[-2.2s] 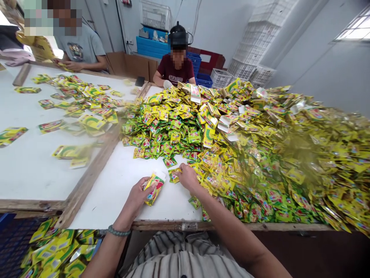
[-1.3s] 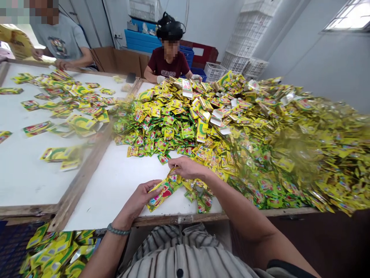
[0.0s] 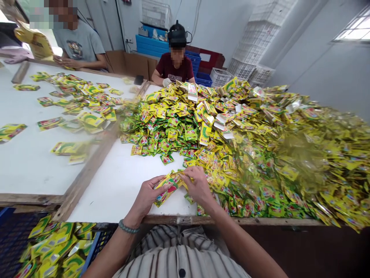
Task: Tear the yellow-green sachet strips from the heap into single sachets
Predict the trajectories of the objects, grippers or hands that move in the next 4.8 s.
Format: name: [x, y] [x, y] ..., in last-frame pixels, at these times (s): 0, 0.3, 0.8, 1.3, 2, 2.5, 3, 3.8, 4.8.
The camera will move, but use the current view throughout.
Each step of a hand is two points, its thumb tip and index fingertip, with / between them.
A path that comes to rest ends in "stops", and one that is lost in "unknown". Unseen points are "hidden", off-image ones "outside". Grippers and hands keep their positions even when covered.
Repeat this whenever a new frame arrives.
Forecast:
yellow-green pouch with white flap: [205, 134] [205, 134] [205, 134] [206, 129] [164, 175] [164, 182] [169, 197] [166, 193] [166, 195]
small green sachet: hidden hidden hidden hidden hidden [176, 167] [180, 184] [176, 179] hidden
small yellow sachet: hidden hidden hidden hidden hidden hidden hidden [194, 167] [180, 180]
left hand: [171, 185]/[170, 176] [171, 185]/[170, 177] [173, 181]/[172, 177] [120, 114]/[110, 104] [166, 174]/[162, 169] [166, 178]/[167, 174] [172, 192]/[172, 187] [171, 184]/[168, 180] [170, 190]/[169, 183]
right hand: [178, 175]/[177, 178] [176, 178]/[173, 178] [170, 175]/[170, 172] [204, 146]/[202, 133] [190, 136]/[185, 130] [177, 165]/[183, 169] [177, 185]/[189, 188] [193, 169]/[191, 166] [176, 184]/[180, 177]

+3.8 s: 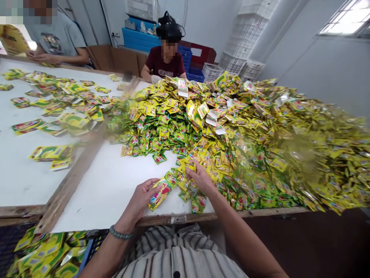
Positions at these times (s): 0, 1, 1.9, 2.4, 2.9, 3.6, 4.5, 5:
yellow-green pouch with white flap: hidden hidden hidden hidden hidden [161, 175] [162, 192] [164, 196]
small yellow sachet: [188, 165] [174, 180] hidden hidden hidden hidden hidden hidden
small yellow sachet: hidden hidden hidden hidden hidden hidden [186, 166] [177, 179]
left hand: [164, 185]/[162, 180] [163, 190]/[163, 182] [168, 187]/[168, 180] [171, 189]/[168, 186] [138, 144]/[133, 141] [158, 171]/[159, 174] [164, 188]/[161, 188] [166, 190]/[166, 183]
right hand: [187, 168]/[185, 164] [170, 184]/[174, 177] [171, 183]/[169, 165] [165, 182]/[165, 165] [210, 134]/[215, 127] [180, 182]/[174, 180] [185, 168]/[188, 171] [174, 181]/[186, 186]

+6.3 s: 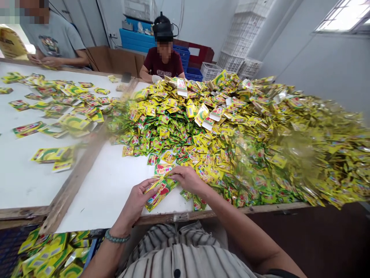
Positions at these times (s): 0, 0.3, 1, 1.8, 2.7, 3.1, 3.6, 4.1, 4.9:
yellow-green pouch with white flap: [164, 168] [164, 168] [164, 168] [164, 168] [164, 168] [168, 170] [182, 157] [183, 159] [165, 165]
left hand: [160, 187]/[160, 179] [163, 188]/[162, 180] [162, 189]/[161, 180] [163, 186]/[165, 180] [133, 132]/[127, 132] [171, 158]/[168, 156] [184, 160]/[178, 156] [186, 161]/[178, 160] [165, 161]/[157, 158]
right hand: [171, 175]/[169, 178] [169, 180]/[170, 183] [173, 180]/[172, 184] [163, 190]/[160, 192] [183, 157]/[178, 153] [190, 152]/[187, 147] [188, 154]/[189, 154] [183, 159]/[181, 159] [182, 164]/[178, 161]

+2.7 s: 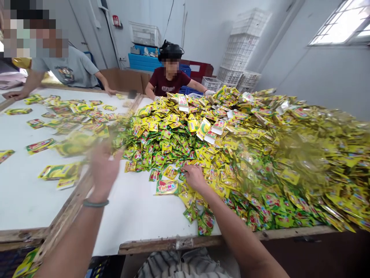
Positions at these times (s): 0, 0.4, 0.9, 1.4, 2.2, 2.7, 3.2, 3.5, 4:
yellow-green pouch with white flap: [166, 187] [171, 187] [185, 174] [186, 177] [167, 183] [181, 193] [172, 180] [177, 185] [179, 193]
left hand: [135, 150]/[130, 148] [174, 174]/[171, 171] [186, 177]/[180, 172] [189, 179]/[180, 176] [167, 179]/[159, 174] [175, 192]/[174, 178] [170, 180]/[162, 174] [172, 185]/[167, 177] [184, 191]/[180, 184]
right hand: [186, 173]/[181, 168] [193, 167]/[189, 162] [191, 170]/[191, 170] [186, 176]/[184, 176] [185, 181]/[180, 178] [187, 185]/[184, 183] [190, 172]/[187, 170] [189, 177]/[187, 176] [182, 179]/[181, 177]

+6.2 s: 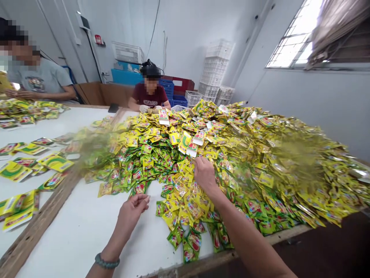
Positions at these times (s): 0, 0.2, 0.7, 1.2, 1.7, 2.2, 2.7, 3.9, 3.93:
yellow-green pouch with white flap: [185, 143] [185, 143] [185, 143] [185, 143] [185, 143] [185, 143] [186, 148] [156, 217] [157, 218]
small yellow sachet: hidden [164, 186] [155, 219] [160, 201] [157, 208] [167, 209] [166, 213] [174, 191] [172, 194]
left hand: [150, 196]/[148, 198] [153, 198]/[152, 192] [155, 217]/[154, 220] [139, 189]/[138, 191] [154, 201]/[153, 205] [164, 144]/[164, 134] [180, 151]/[180, 145] [162, 217]/[164, 207] [160, 217]/[163, 207]
right hand: [196, 164]/[192, 166] [169, 182]/[170, 185] [154, 213]/[156, 215] [160, 198]/[161, 198] [156, 204]/[157, 204] [170, 200]/[172, 203] [169, 207]/[172, 208] [177, 190]/[179, 189] [174, 192]/[176, 191]

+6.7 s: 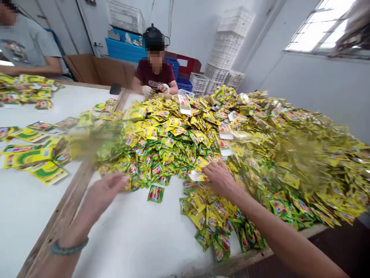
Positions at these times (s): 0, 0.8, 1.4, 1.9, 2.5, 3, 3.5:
yellow-green pouch with white flap: [200, 171] [151, 248] [175, 253] [173, 250] [176, 255] [183, 263] [185, 272]
small green sachet: hidden [167, 199] [176, 218] [175, 216] [177, 220] [184, 226] [187, 232]
left hand: [130, 177]/[126, 177] [158, 228]/[154, 220] [182, 228]/[178, 215] [177, 226]/[172, 215] [180, 231]/[173, 219] [187, 240]/[181, 223] [188, 246]/[185, 230]
right hand: [207, 177]/[203, 174] [163, 202]/[161, 200] [176, 216]/[179, 218] [197, 190]/[192, 187] [208, 233]/[213, 233] [194, 221]/[201, 218] [191, 226]/[198, 215]

